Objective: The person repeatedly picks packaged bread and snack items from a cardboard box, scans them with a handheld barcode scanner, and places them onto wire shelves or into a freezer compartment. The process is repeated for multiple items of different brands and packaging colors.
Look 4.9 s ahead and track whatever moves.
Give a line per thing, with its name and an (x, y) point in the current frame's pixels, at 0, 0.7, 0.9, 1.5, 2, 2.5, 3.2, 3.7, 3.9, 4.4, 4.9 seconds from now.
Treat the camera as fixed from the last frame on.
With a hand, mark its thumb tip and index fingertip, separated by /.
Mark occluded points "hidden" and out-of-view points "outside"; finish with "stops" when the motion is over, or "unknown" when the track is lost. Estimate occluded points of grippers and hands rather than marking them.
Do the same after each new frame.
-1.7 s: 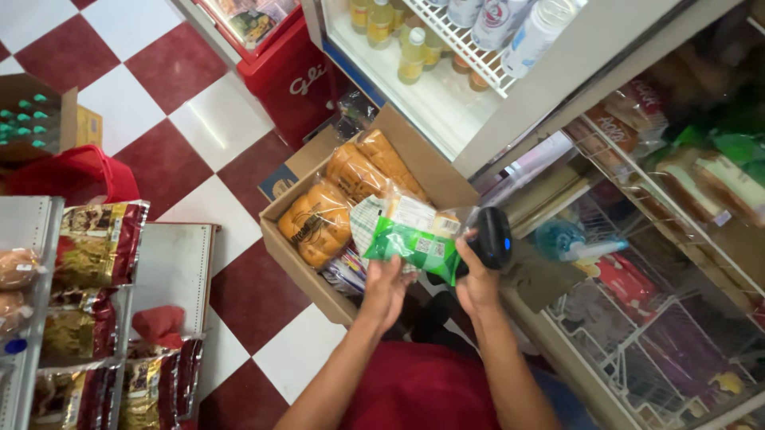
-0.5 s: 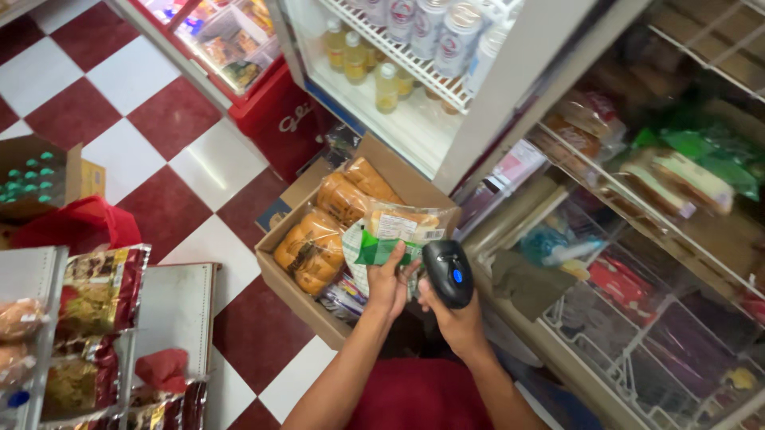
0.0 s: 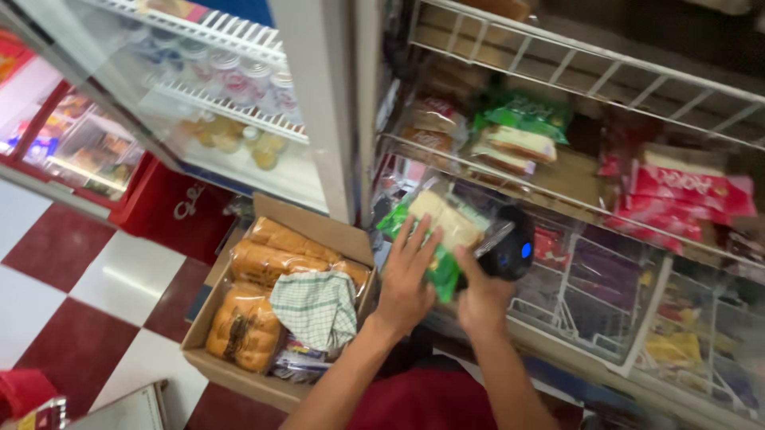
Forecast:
black handheld barcode scanner: (510, 244) (574, 160) (583, 162) (583, 140) (557, 134) (459, 268) (348, 307) (342, 305) (308, 296) (312, 294) (362, 299)
green Aoka bread packet: (433, 233) (506, 143) (512, 132) (519, 111) (513, 101) (535, 135) hidden hidden hidden hidden hidden
white and green checkered cloth: (316, 308) (316, 308) (316, 308) (316, 308) (316, 308) (316, 308) (303, 317) (300, 347) (248, 327) (229, 324) (235, 320)
Breadmart wrapped bread loaf: (353, 275) (353, 275) (353, 275) (353, 275) (353, 275) (353, 275) (353, 275) (353, 275) (353, 275) (353, 275) (341, 304)
left hand: (432, 269)/(439, 229) (468, 170)/(479, 146) (479, 159)/(485, 131) (485, 125)/(477, 112) (473, 115)/(476, 106) (408, 275)/(409, 272) (312, 331)/(300, 324) (289, 347)/(290, 343) (235, 339)/(228, 335) (268, 338)/(237, 314) (336, 338)/(300, 345)
right hand: (457, 254)/(483, 235) (549, 164)/(552, 155) (541, 165)/(566, 150) (542, 150)/(556, 139) (524, 153)/(532, 146) (428, 278)/(432, 259) (338, 330)/(346, 320) (331, 331)/(333, 315) (303, 323)/(301, 310) (310, 317)/(312, 314) (354, 322)/(355, 317)

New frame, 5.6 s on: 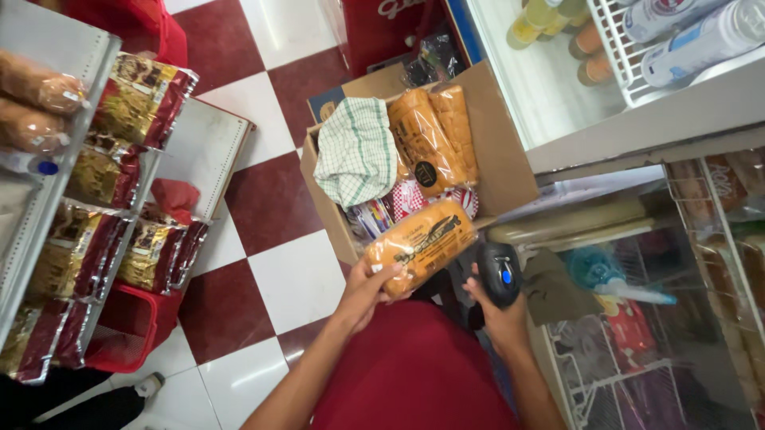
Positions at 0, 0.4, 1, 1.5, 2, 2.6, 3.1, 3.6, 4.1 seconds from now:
black handheld barcode scanner: (498, 274) (510, 260) (528, 240) (502, 242) (481, 241) (499, 235) (500, 241) (477, 252) (478, 270)
Breadmart wrapped bread loaf: (421, 246) (450, 244) (492, 246) (458, 244) (428, 265) (438, 256) (421, 249) (427, 230) (468, 230)
left hand: (398, 266)/(395, 249) (436, 276)/(427, 254) (464, 297)/(456, 250) (437, 250)/(417, 206) (409, 251)/(426, 242) (427, 247)/(421, 218) (405, 241)/(405, 227) (408, 223)/(415, 214) (432, 229)/(445, 222)
right hand: (472, 282)/(477, 266) (482, 272)/(489, 248) (487, 252)/(503, 236) (461, 258)/(482, 246) (450, 256)/(457, 233) (468, 251)/(472, 232) (466, 249)/(474, 238) (448, 261)/(448, 261) (451, 278)/(451, 269)

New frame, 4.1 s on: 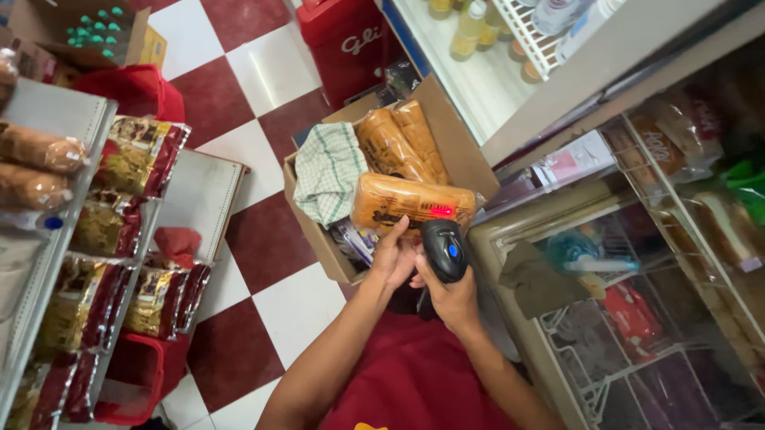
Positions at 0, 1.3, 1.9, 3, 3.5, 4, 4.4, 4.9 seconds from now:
black handheld barcode scanner: (443, 250) (514, 261) (523, 251) (501, 243) (562, 301) outside outside outside
Breadmart wrapped bread loaf: (414, 205) (445, 218) (464, 239) (447, 236) (502, 256) (650, 316) (723, 378) (742, 381)
left hand: (403, 222)/(416, 216) (442, 230)/(439, 214) (465, 239)/(461, 204) (453, 234)/(449, 209) (500, 263)/(507, 239) (629, 325)/(634, 306) (702, 373)/(707, 350) (721, 375)/(728, 368)
right hand: (419, 260)/(420, 254) (482, 267)/(488, 273) (489, 258)/(502, 242) (460, 261)/(472, 240) (524, 299)/(536, 299) (665, 407)/(683, 426) outside/(687, 429) outside/(701, 425)

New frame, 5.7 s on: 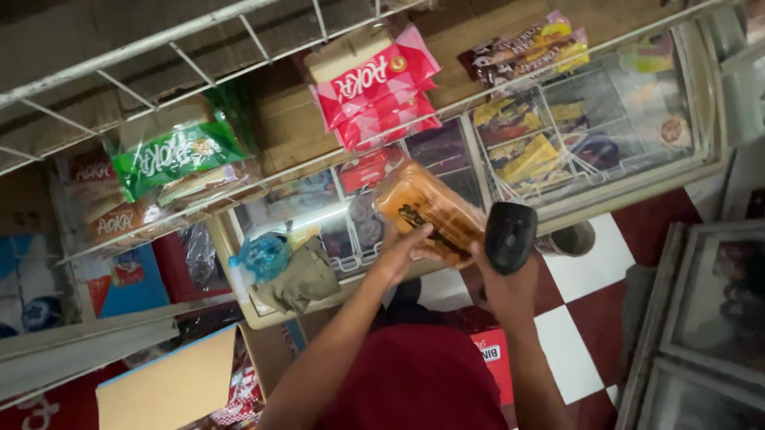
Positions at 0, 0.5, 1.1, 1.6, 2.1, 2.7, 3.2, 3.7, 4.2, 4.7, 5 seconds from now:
black handheld barcode scanner: (509, 236) (516, 215) (517, 197) (514, 198) (530, 266) outside outside outside outside outside outside
Breadmart wrapped bread loaf: (432, 214) (461, 233) (455, 234) (445, 249) (447, 270) (390, 397) outside outside outside outside outside
left hand: (427, 228)/(420, 207) (439, 211)/(434, 191) (433, 212)/(434, 189) (450, 248)/(441, 193) (396, 269)/(398, 240) (342, 340)/(367, 338) outside outside outside outside outside
right hand: (474, 247)/(486, 248) (480, 237)/(491, 223) (483, 209)/(498, 199) (478, 218)/(488, 204) (504, 265)/(509, 257) outside/(443, 415) outside outside outside outside outside

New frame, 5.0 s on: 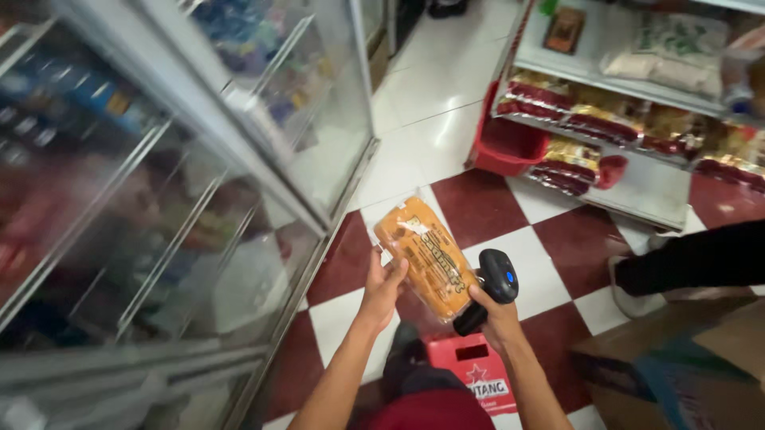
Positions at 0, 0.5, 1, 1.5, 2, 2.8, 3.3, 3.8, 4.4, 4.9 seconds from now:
black handheld barcode scanner: (497, 276) (520, 200) (593, 135) (634, 90) (652, 61) (659, 2) outside (599, 97) (506, 318) outside
Breadmart wrapped bread loaf: (426, 258) (462, 170) (552, 104) (598, 62) (608, 36) outside outside (605, 7) (605, 7) hidden
left hand: (406, 262)/(393, 242) (463, 176)/(451, 142) (540, 90)/(535, 58) (566, 41)/(570, 10) (574, 12)/outside (572, 9)/outside (562, 18)/outside (562, 61)/(563, 65) (537, 241)/(536, 244) (597, 403)/(598, 404)
right hand: (471, 289)/(474, 271) (490, 199)/(505, 185) (563, 122)/(585, 118) (608, 73)/(622, 73) (631, 43)/(640, 49) outside/(639, 4) outside (577, 88)/(582, 96) (500, 295)/(506, 301) (570, 424)/(573, 428)

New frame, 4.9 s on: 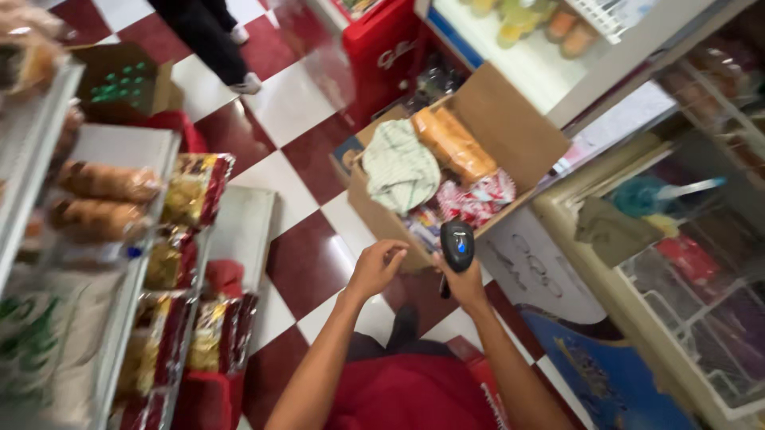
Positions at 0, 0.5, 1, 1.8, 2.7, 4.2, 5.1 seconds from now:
black handheld barcode scanner: (457, 246) (510, 226) (534, 197) (567, 175) (571, 170) (667, 267) outside
BM Bakery loaf with round black label: (449, 146) (449, 146) (470, 140) (512, 212) (516, 207) (593, 211) (747, 222)
left hand: (403, 255)/(404, 248) (483, 191)/(492, 168) (498, 159)/(510, 147) (518, 160)/(507, 154) (537, 191)/(528, 146) (594, 204)/(587, 194) (751, 232)/(746, 221)
right hand: (435, 258)/(438, 249) (490, 229)/(492, 228) (513, 199)/(514, 196) (538, 188)/(547, 176) (545, 178)/(552, 166) (639, 263)/(652, 271) outside

